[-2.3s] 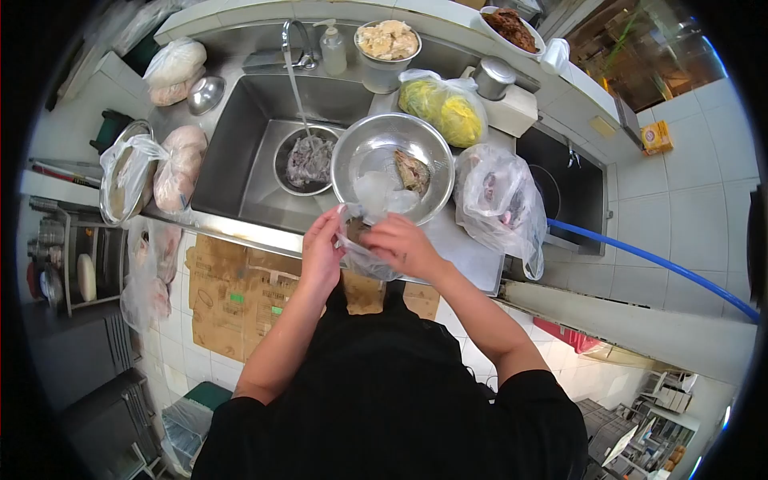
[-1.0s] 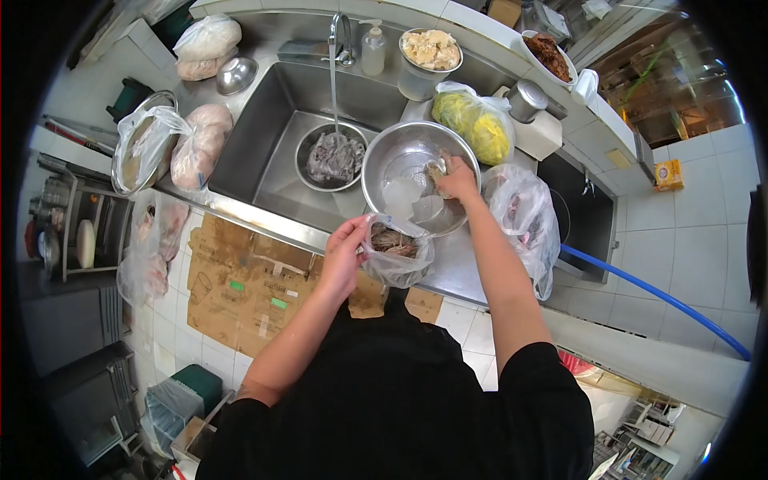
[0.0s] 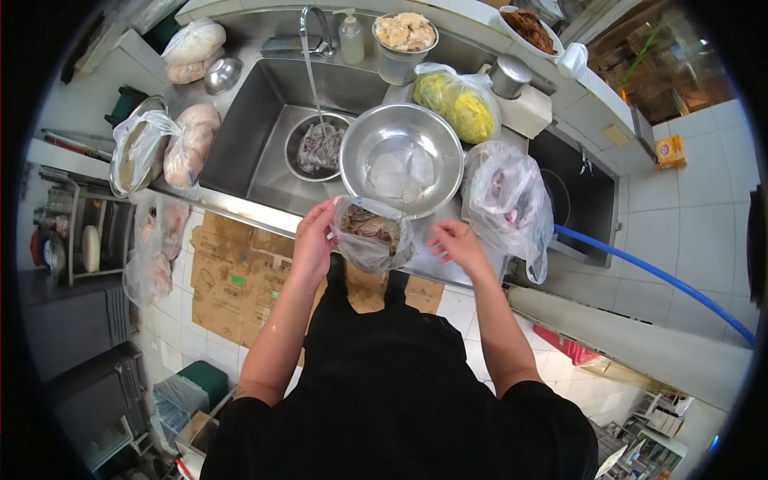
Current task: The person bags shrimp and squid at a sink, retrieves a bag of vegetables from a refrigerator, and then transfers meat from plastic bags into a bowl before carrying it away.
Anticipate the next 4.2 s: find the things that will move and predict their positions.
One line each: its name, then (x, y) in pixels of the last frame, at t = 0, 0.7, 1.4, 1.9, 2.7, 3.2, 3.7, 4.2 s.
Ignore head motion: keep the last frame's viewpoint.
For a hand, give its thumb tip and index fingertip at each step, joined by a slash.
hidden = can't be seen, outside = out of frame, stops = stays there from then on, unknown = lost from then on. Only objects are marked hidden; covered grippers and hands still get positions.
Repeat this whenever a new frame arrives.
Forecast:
small clear plastic bag of shrimp: (371, 235) (376, 249) (418, 282) (424, 281) (421, 258) (432, 293) (443, 275) (435, 289)
left hand: (330, 206)/(340, 200) (331, 217)/(331, 213) (392, 294)/(410, 264) (414, 274)/(424, 268) (420, 282)/(404, 233) (447, 270)/(445, 253) (444, 257)/(456, 245) (447, 257)/(467, 244)
right hand: (434, 228)/(432, 233) (447, 248)/(448, 244) (476, 277)/(475, 273) (414, 297)/(429, 256) (415, 243)/(420, 227) (405, 266)/(413, 249) (445, 243)/(451, 230) (455, 265)/(460, 246)

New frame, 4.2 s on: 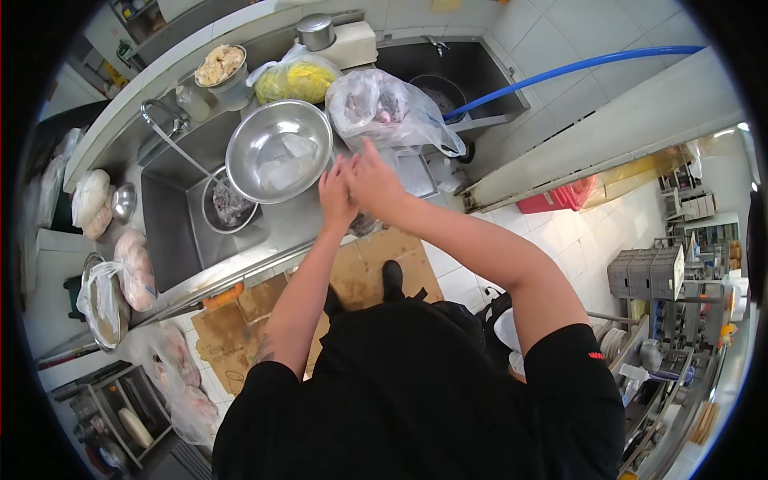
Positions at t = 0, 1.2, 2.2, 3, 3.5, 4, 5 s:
small clear plastic bag of shrimp: (364, 216) (347, 196) (358, 211) (342, 210) stops
left hand: (355, 187)/(359, 162) (381, 174)/(401, 157) (345, 191)/(342, 193) (338, 197)/(331, 193) (340, 199)/(337, 197) (321, 195)/(322, 188) (330, 186)/(330, 184)
right hand: (360, 184)/(350, 166) (442, 150)/(433, 152) (340, 198)/(334, 213) (352, 177)/(347, 173) (344, 197)/(337, 186) (334, 200)/(333, 192) (335, 179)/(333, 177)

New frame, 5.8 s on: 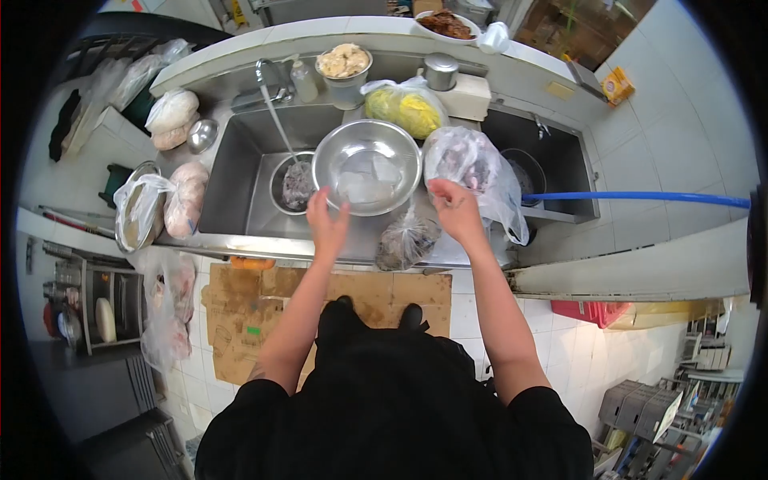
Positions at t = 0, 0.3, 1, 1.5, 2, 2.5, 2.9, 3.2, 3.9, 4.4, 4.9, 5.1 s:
wide steel mixing bowl: (367, 167) (366, 167) (254, 168) (237, 148) (258, 162) (300, 154) (286, 167) (272, 186) (273, 144) (279, 146) (280, 145) (301, 147)
left hand: (350, 205)/(334, 186) (342, 199)/(344, 196) (240, 191)/(226, 175) (228, 178)/(214, 154) (244, 195)/(244, 187) (276, 179)/(281, 178) (257, 184)/(258, 175) (238, 202)/(242, 174) (238, 180)/(237, 145) (244, 173)/(242, 142) (259, 181)/(253, 171) (275, 179)/(274, 173)
right hand: (435, 198)/(431, 184) (344, 223)/(341, 214) (309, 223)/(313, 217) (324, 223)/(328, 218) (309, 215)/(313, 210) (308, 219)/(310, 215) (305, 210)/(306, 206) (312, 224)/(312, 220) (353, 223)/(352, 220) (395, 222)/(392, 215) (446, 261)/(444, 255) (426, 191)/(425, 187)

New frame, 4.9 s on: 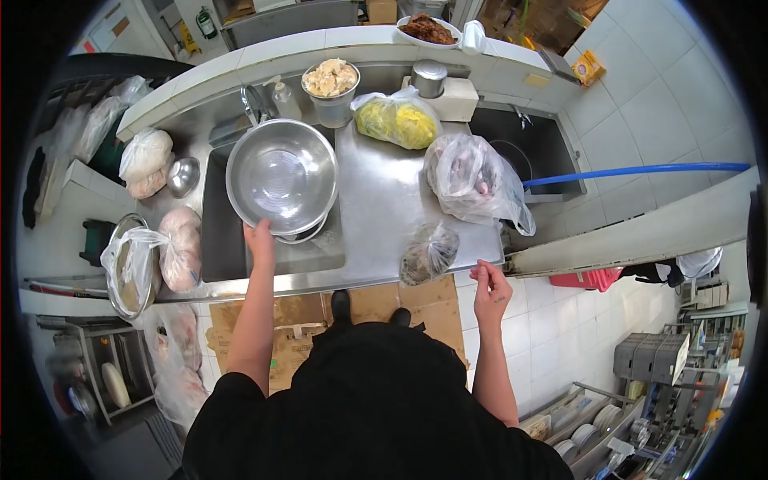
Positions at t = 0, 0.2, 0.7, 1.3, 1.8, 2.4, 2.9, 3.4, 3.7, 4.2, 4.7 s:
small clear plastic bag of shrimp: (428, 252) (428, 252) (428, 252) (428, 252) (428, 252) (428, 252) (420, 261) (219, 331) (161, 389) (168, 393) hidden
wide steel mixing bowl: (282, 176) (306, 176) (332, 178) (332, 180) (366, 161) (372, 146) (372, 146) (372, 146) hidden hidden hidden
plastic bag of yellow-green cabbage: (396, 120) (396, 120) (389, 125) (379, 111) (357, 154) (365, 138) (365, 138) (365, 138) (365, 138) hidden hidden
left hand: (267, 219)/(258, 209) (288, 215)/(283, 208) (304, 204)/(303, 200) (301, 203)/(300, 200) (345, 185)/(342, 178) (294, 278)/(293, 271) (290, 428)/(292, 425) outside outside (300, 466)/(303, 461) outside
right hand: (483, 269)/(479, 264) (459, 209)/(455, 205) (385, 105)/(386, 102) (387, 81)/(390, 79) (347, 119)/(344, 115) (458, 229)/(452, 218) (430, 251)/(429, 243) (218, 343)/(211, 337) (151, 391)/(150, 386) (162, 398)/(158, 389) (171, 415)/(171, 407)

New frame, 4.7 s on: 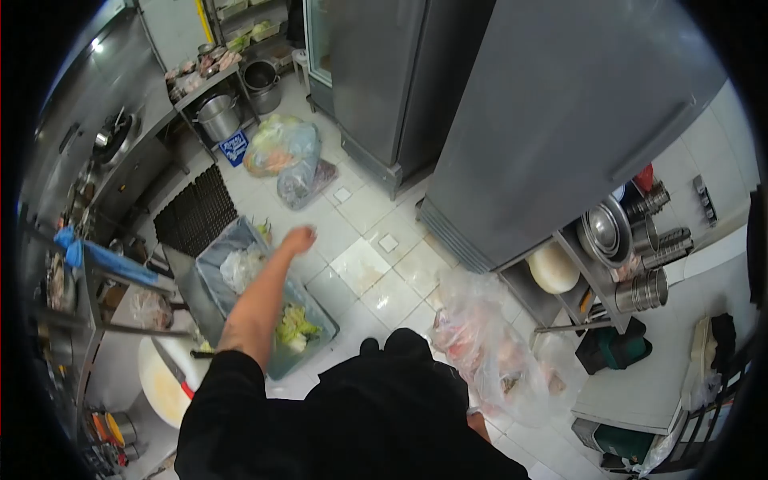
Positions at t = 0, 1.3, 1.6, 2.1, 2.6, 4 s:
small clear plastic bag of shrimp: hidden (397, 166) (369, 117) (386, 79) hidden (423, 78)
gray refrigerator door: (372, 78) (274, 25) (260, 35) (265, 47) (263, 54) (257, 43)
left hand: (315, 234)/(311, 233) (230, 16)/(244, 11) (205, 23)/(212, 20) (190, 36)/(192, 34) (185, 37)/(191, 33) (194, 33)/(200, 29)
right hand: (459, 415)/(464, 415) (400, 159)/(409, 163) (374, 101)/(377, 107) (401, 70)/(397, 71) (432, 63)/(433, 65) (372, 146)/(374, 152)

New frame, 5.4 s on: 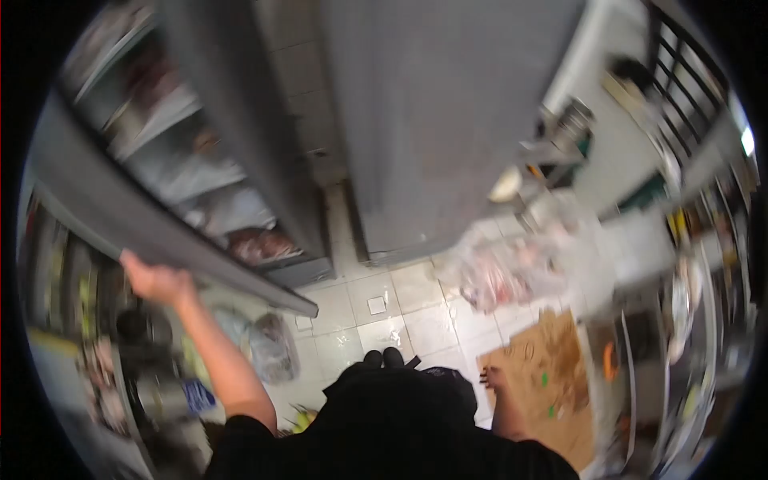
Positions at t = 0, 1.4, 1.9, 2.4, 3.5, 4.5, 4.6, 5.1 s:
small deep steel pot: hidden (575, 114) (575, 114) (575, 113) (585, 180) (700, 356) (700, 362) (675, 423)
left hand: (128, 252)/(133, 237) (435, 282)/(423, 282) (565, 151)/(559, 138) (578, 121)/(571, 103) (587, 183)/(574, 177) (583, 332)/(569, 333) (589, 344)/(577, 345) (630, 335)/(624, 330)
right hand: (485, 366)/(482, 369) (579, 328)/(577, 329) (604, 148)/(600, 149) (593, 117)/(593, 117) (610, 191)/(613, 182) (698, 371)/(694, 362) (698, 377)/(694, 367) (672, 422)/(671, 428)

